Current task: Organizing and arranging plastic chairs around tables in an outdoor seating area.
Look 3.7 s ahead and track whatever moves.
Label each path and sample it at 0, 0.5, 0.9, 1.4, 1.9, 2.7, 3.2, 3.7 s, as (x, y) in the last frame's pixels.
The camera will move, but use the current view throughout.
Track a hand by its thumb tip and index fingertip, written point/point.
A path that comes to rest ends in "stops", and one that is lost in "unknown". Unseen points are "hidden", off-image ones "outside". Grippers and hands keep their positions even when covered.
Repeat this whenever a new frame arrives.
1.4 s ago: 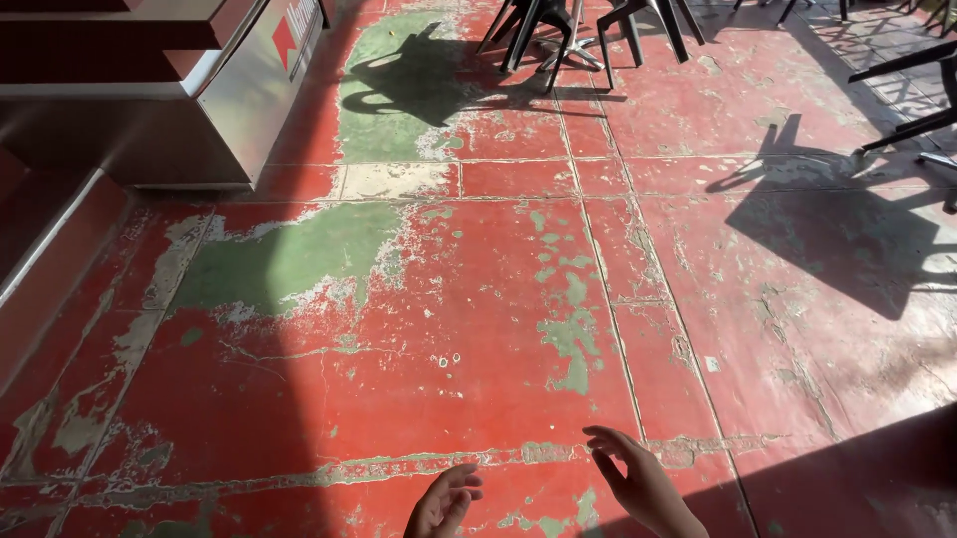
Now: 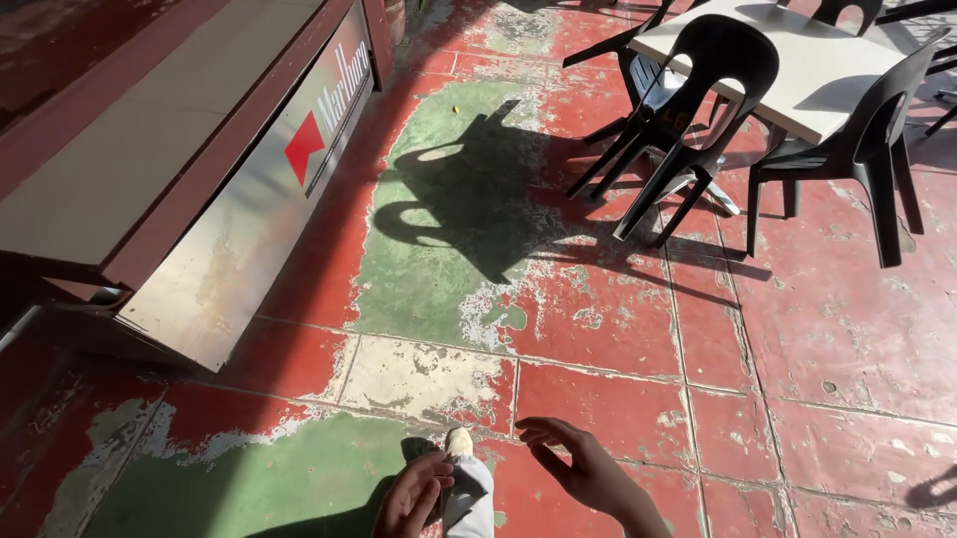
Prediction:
left hand: (436, 479)/(442, 455) (469, 177)/(475, 170) (462, 142)/(465, 142) (459, 63)/(460, 65) outside outside outside outside
right hand: (536, 448)/(523, 423) (543, 251)/(538, 240) (532, 121)/(527, 118) (515, 39)/(511, 40) (519, 5)/(518, 4) outside outside outside

